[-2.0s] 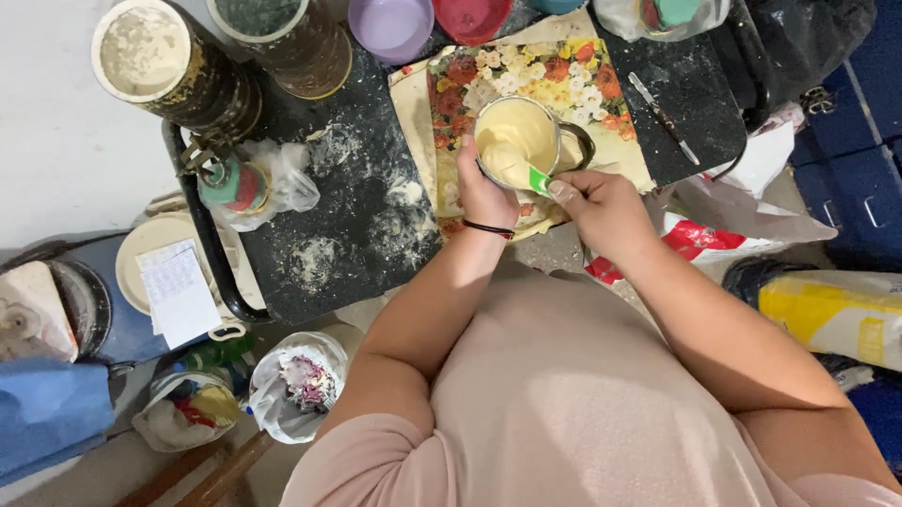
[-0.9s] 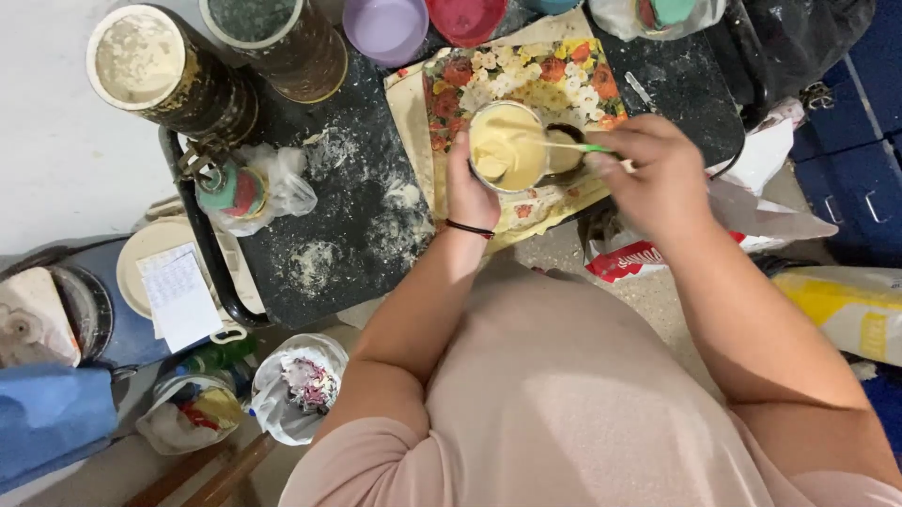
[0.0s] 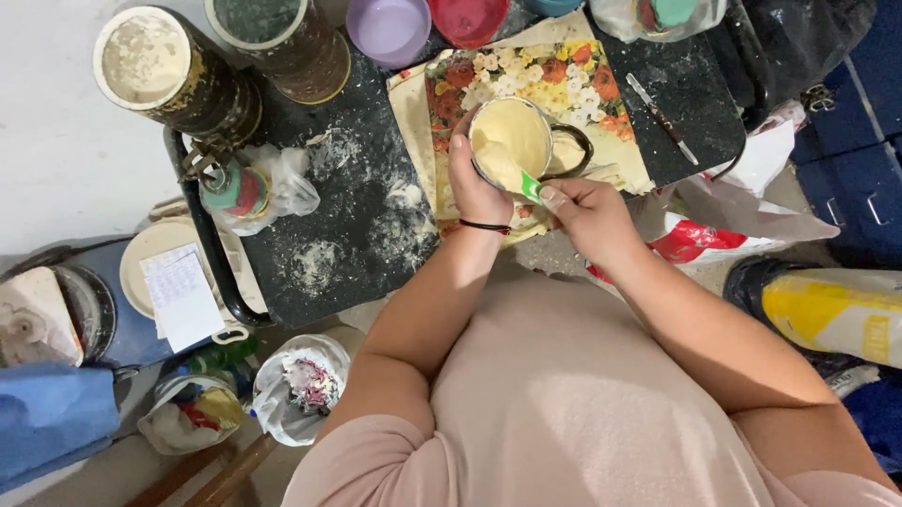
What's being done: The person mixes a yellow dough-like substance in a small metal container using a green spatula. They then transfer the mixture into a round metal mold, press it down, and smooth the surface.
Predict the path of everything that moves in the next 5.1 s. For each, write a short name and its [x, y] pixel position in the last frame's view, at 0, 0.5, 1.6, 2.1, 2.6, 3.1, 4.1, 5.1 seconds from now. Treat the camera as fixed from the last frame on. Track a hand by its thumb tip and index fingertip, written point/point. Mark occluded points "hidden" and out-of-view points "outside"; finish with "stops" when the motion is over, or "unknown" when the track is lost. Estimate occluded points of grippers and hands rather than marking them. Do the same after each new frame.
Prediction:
small metal cup of yellow paste: [510, 144] [471, 146] [484, 149] [453, 170] [387, 211] [381, 192] stops
green spatula: [528, 186] [597, 146] [612, 145] [563, 168] [485, 203] [421, 148] [377, 193] [377, 193]
left hand: [458, 135]/[480, 108] [416, 142]/[439, 122] [433, 139]/[455, 123] [402, 164]/[440, 150] [342, 202]/[363, 182] [362, 219]/[356, 200] [534, 157]/[513, 156] [545, 148]/[516, 153]
right hand: [548, 193]/[540, 190] [612, 152]/[611, 137] [626, 156]/[624, 142] [599, 175]/[578, 165] [516, 205]/[510, 200] [430, 166]/[426, 176] [589, 145]/[586, 139] [597, 147]/[599, 142]

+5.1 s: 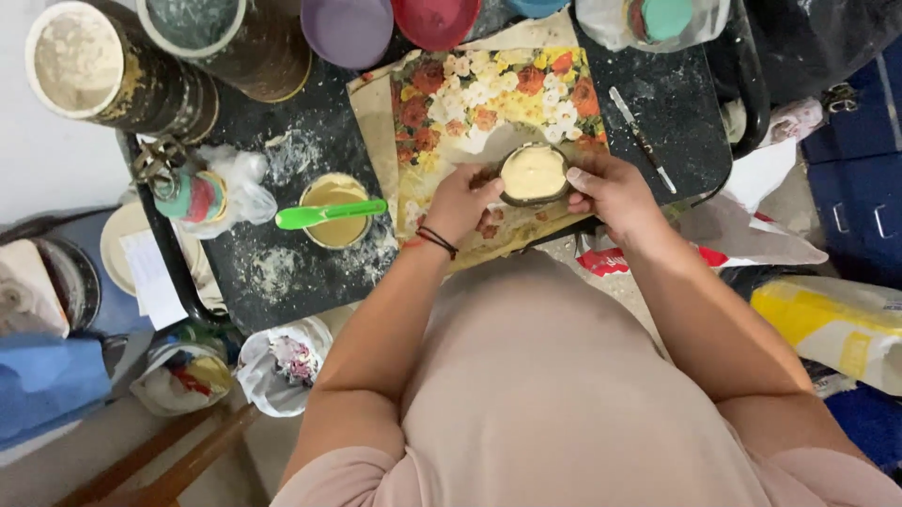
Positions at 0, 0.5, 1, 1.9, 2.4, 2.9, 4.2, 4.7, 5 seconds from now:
left hand: [506, 179]/[482, 174] [503, 181]/[485, 175] [504, 178]/[481, 172] [505, 177]/[479, 171] [504, 178]/[479, 171] [504, 184]/[480, 175] [375, 240]/[331, 171] [381, 229]/[326, 174] [379, 231]/[332, 171]
right hand: [568, 173]/[574, 163] [569, 172]/[575, 165] [566, 174]/[572, 167] [564, 170]/[570, 161] [563, 171]/[568, 164] [562, 173]/[569, 166] [391, 246]/[363, 229] [386, 262]/[355, 231] [453, 216]/[421, 215]

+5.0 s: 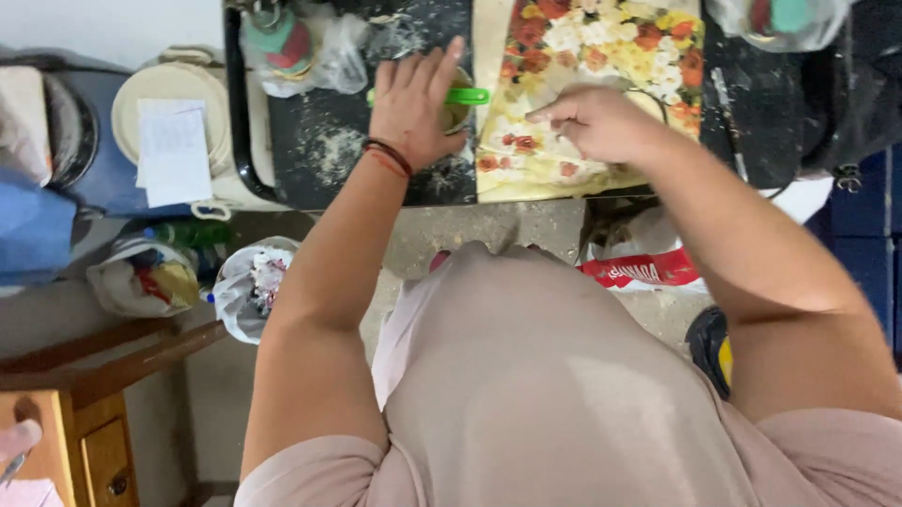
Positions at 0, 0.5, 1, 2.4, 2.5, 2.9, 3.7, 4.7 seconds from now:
round dark metal mold: [637, 115] [637, 115] [637, 115] [637, 115] [637, 115] [621, 125] stops
left hand: [466, 133]/[457, 42] [470, 132]/[459, 42] [468, 134]/[454, 41] [494, 143]/[476, 46] [552, 133]/[535, 68] [598, 121]/[578, 110] stops
right hand: [565, 122]/[528, 117] [633, 180]/[593, 163] [673, 100]/[660, 76] [679, 115]/[679, 80] [685, 122]/[681, 113] [654, 129]/[652, 128] [650, 129]/[647, 129] [649, 133]/[645, 136]

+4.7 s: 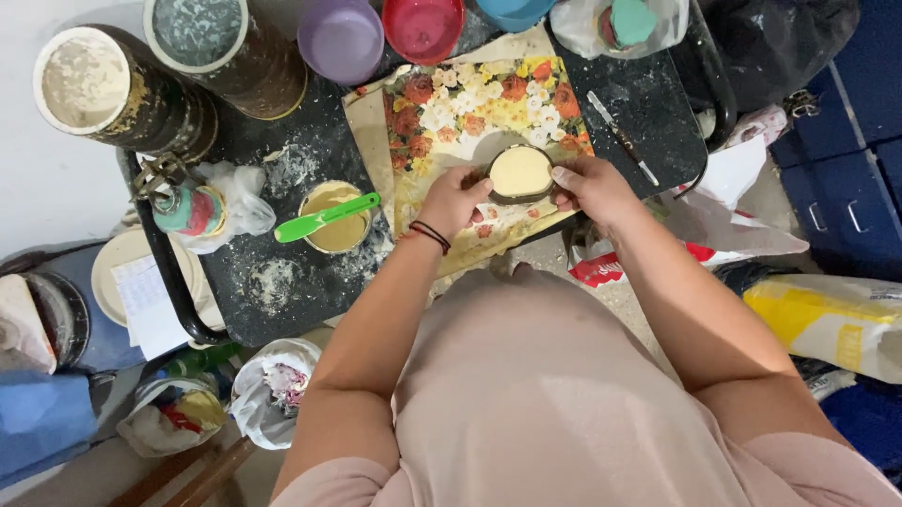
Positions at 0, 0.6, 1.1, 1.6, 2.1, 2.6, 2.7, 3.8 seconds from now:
left hand: [491, 179]/[477, 174] [491, 178]/[479, 172] [490, 182]/[479, 173] [491, 183]/[482, 175] [489, 185]/[475, 175] [390, 226]/[360, 200] [366, 229]/[335, 202] [381, 232]/[327, 182]
right hand: [548, 172]/[550, 170] [550, 170]/[553, 170] [551, 172]/[554, 172] [552, 172]/[554, 171] [552, 175]/[555, 172] [485, 137]/[536, 170] [472, 145]/[505, 157] [401, 263]/[359, 232]

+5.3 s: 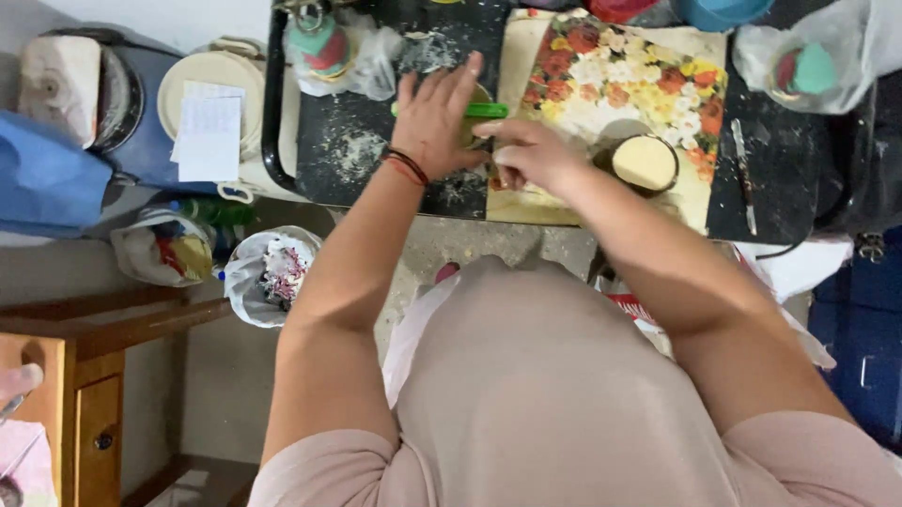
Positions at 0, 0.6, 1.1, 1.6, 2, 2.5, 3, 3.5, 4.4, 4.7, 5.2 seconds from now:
left hand: [487, 158]/[477, 56] [479, 134]/[476, 60] [490, 146]/[477, 59] [574, 171]/[570, 105] [616, 154]/[590, 146] [625, 152]/[598, 144] [622, 153]/[600, 148] [622, 153]/[603, 149] [616, 154]/[602, 152] [625, 152]/[611, 150] [618, 145]/[592, 131]
right hand: [501, 158]/[474, 130] [504, 179]/[475, 134] [493, 177]/[483, 125] [697, 171]/[697, 154] [671, 176]/[667, 179] [670, 177]/[669, 178] [673, 172]/[668, 179] [671, 176]/[666, 179] [674, 175]/[671, 177] [671, 174]/[665, 178] [683, 166]/[680, 179]

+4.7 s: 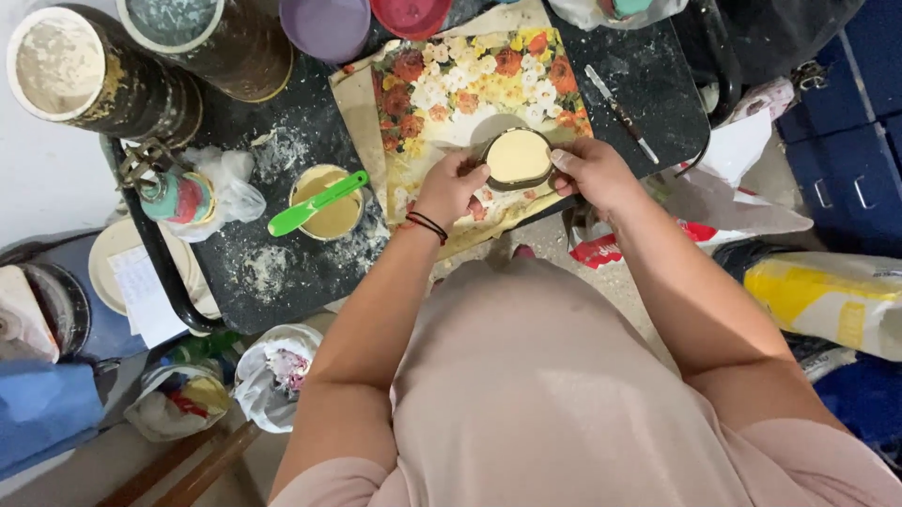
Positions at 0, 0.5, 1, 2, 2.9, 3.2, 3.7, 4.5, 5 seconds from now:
left hand: [491, 165]/[483, 162] [474, 170]/[453, 160] [361, 223]/[332, 194] [374, 219]/[313, 161] [375, 219]/[321, 158] [377, 219]/[320, 160] [385, 223]/[315, 163] [376, 213]/[315, 165] [373, 218]/[314, 164]
right hand: [550, 155]/[551, 156] [554, 146]/[564, 152] [488, 121]/[525, 148] [359, 241]/[330, 221] [528, 211]/[485, 201] [571, 194]/[535, 206] [403, 220]/[389, 212] [417, 249]/[361, 223] [410, 264]/[371, 222]

